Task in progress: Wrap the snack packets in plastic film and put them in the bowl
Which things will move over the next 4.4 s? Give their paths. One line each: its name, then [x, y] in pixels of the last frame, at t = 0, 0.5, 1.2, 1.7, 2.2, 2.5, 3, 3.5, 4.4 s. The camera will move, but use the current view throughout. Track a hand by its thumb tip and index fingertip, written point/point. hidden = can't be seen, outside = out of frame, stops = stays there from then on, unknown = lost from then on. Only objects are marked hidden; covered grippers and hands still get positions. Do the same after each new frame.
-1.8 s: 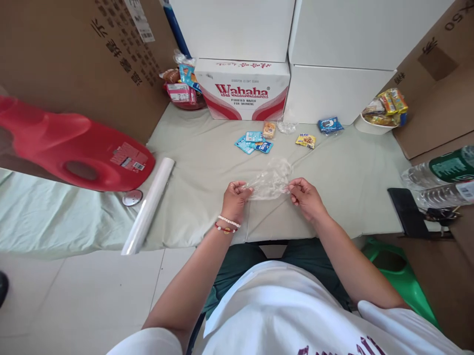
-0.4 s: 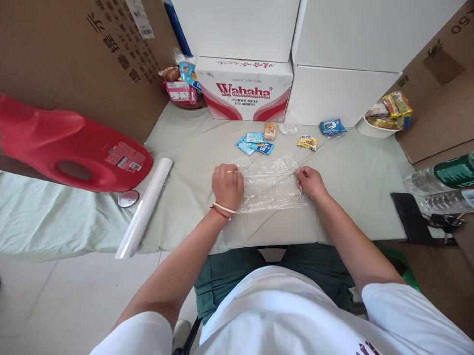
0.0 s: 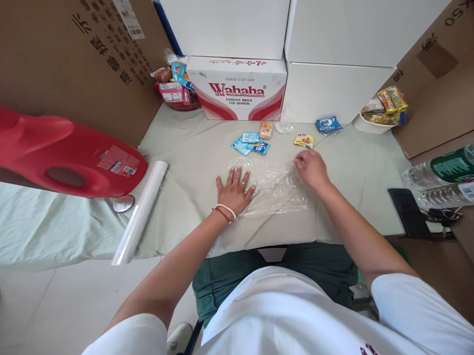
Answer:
clear plastic film sheet: [271, 187] [269, 183] [269, 188] [266, 196] stops
yellow snack packet: [304, 141] [304, 141] [304, 141] [304, 141] [304, 141] [304, 141] [321, 157] [307, 154] hidden
left hand: [252, 188]/[249, 174] [248, 185]/[241, 170] stops
right hand: [294, 164]/[292, 163] [300, 148]/[301, 152] [305, 200]/[305, 200] [267, 262]/[257, 253] [290, 227]/[281, 214] [309, 155]/[311, 142] [315, 162]/[321, 155] [302, 156]/[307, 146] [253, 139]/[254, 134]

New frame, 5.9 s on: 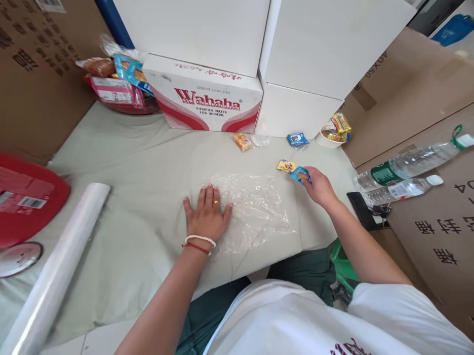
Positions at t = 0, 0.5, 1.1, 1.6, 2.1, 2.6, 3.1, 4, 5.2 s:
bunch of light blue snack packets: [300, 176] [278, 163] [246, 212] [247, 209] [247, 209] [247, 209] [251, 206] [249, 200] [245, 209]
white bowl of snacks: [333, 133] [333, 133] [333, 133] [333, 132] [334, 121] stops
right hand: [303, 180]/[300, 171] [281, 168]/[274, 159] [255, 196]/[251, 187] [341, 133]/[338, 135] [331, 133]/[330, 131] [272, 192]/[271, 183] [268, 204]/[252, 195] [250, 208]/[251, 193] [255, 219]/[244, 194]

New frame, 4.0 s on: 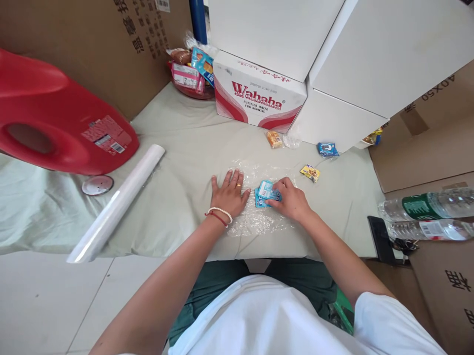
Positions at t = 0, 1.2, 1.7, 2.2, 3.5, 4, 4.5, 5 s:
clear plastic film sheet: [263, 199] [263, 199] [263, 199] [259, 189] [255, 196] [269, 197] [254, 192] [259, 192]
bunch of light blue snack packets: [267, 194] [262, 201] [264, 199] [264, 199] [256, 196] [265, 195] [254, 192] [259, 192]
left hand: [249, 190]/[244, 173] [245, 186]/[241, 173] [231, 238]/[241, 218] [227, 183]/[222, 187] [228, 191]/[220, 188] [269, 211]/[270, 195] [266, 213]/[267, 205] [211, 226]/[216, 220]
right hand: [267, 201]/[271, 189] [269, 212]/[264, 187] [293, 225]/[289, 226] [292, 193]/[288, 195] [261, 206]/[250, 205] [281, 209]/[276, 206] [263, 187]/[261, 185] [241, 201]/[250, 190]

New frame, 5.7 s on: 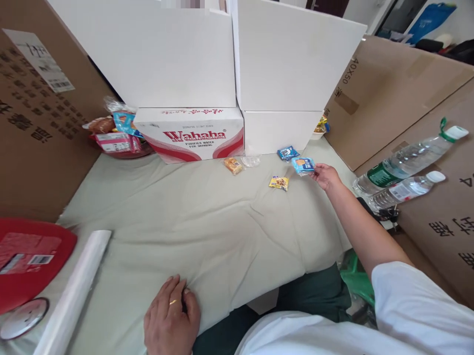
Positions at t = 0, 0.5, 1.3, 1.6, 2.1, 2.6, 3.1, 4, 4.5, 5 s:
clear plastic film sheet: [303, 166] [299, 166] [293, 167] stops
clear plastic film sheet: [251, 162] [251, 162] [277, 221] [274, 227] [247, 233] [244, 244] [241, 238] [242, 226] [233, 221] [236, 222]
bunch of light blue snack packets: [303, 166] [292, 168] stops
left hand: [185, 292]/[184, 282] [185, 291]/[184, 281] [273, 239]/[258, 230] [257, 240]/[250, 244] [211, 245]/[206, 253] [216, 243]/[212, 248] [203, 233]/[199, 238] [230, 239]/[223, 247] [184, 258]/[181, 254] [221, 253]/[226, 246]
right hand: [307, 167]/[312, 167] [272, 153]/[272, 146] [287, 217]/[288, 223] [293, 223]/[297, 227] [280, 233]/[282, 236] [243, 267]/[244, 254] [264, 213]/[268, 215] [271, 211]/[273, 212] [266, 212]/[267, 216] [268, 210]/[268, 213]

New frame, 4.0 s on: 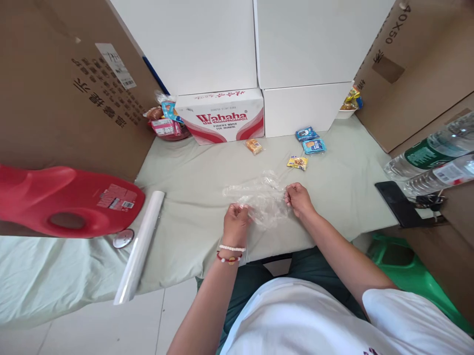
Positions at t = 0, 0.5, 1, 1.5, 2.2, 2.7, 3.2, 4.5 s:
clear plastic film sheet: [261, 198] [253, 195] [256, 195] [266, 203] [270, 204] [262, 208] [258, 204] [262, 214]
left hand: [249, 203]/[243, 211] [213, 211]/[211, 208] [241, 215]/[246, 211] [236, 215]/[239, 215] [240, 202]/[240, 203] [227, 192]/[229, 188] [219, 208]/[213, 221] [246, 214]/[246, 209]
right hand: [288, 187]/[290, 188] [283, 187]/[283, 191] [285, 186]/[285, 189] [286, 185]/[285, 187] [250, 244]/[243, 232] [251, 264]/[240, 248] [250, 264]/[241, 246] [250, 274]/[235, 255]

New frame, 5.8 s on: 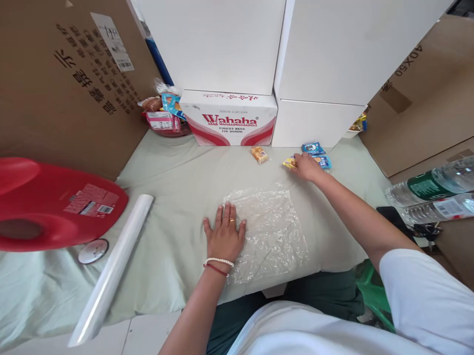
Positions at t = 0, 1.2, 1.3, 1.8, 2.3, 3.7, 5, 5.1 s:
clear plastic film sheet: [264, 235] [264, 235] [264, 235] [264, 235] [264, 235] [264, 235] [254, 213] [255, 212]
yellow snack packet: [290, 164] [256, 224] [256, 223] [256, 223] [255, 219] [256, 223] [261, 222] [261, 222]
orange snack packet: [259, 154] hidden hidden [257, 230] [254, 228] [251, 228] [261, 229] [261, 229]
left hand: [243, 220]/[235, 204] [239, 219]/[235, 204] [240, 219]/[236, 204] [240, 219]/[236, 204] [240, 219]/[236, 204] [237, 218]/[232, 203] [219, 229]/[220, 231] [219, 218]/[217, 222]
right hand: [291, 169]/[294, 160] [262, 232]/[249, 216] [264, 228]/[253, 216] [258, 214]/[254, 214] [264, 227]/[253, 210] [259, 235]/[252, 212] [278, 213]/[277, 217] [278, 207]/[276, 210]

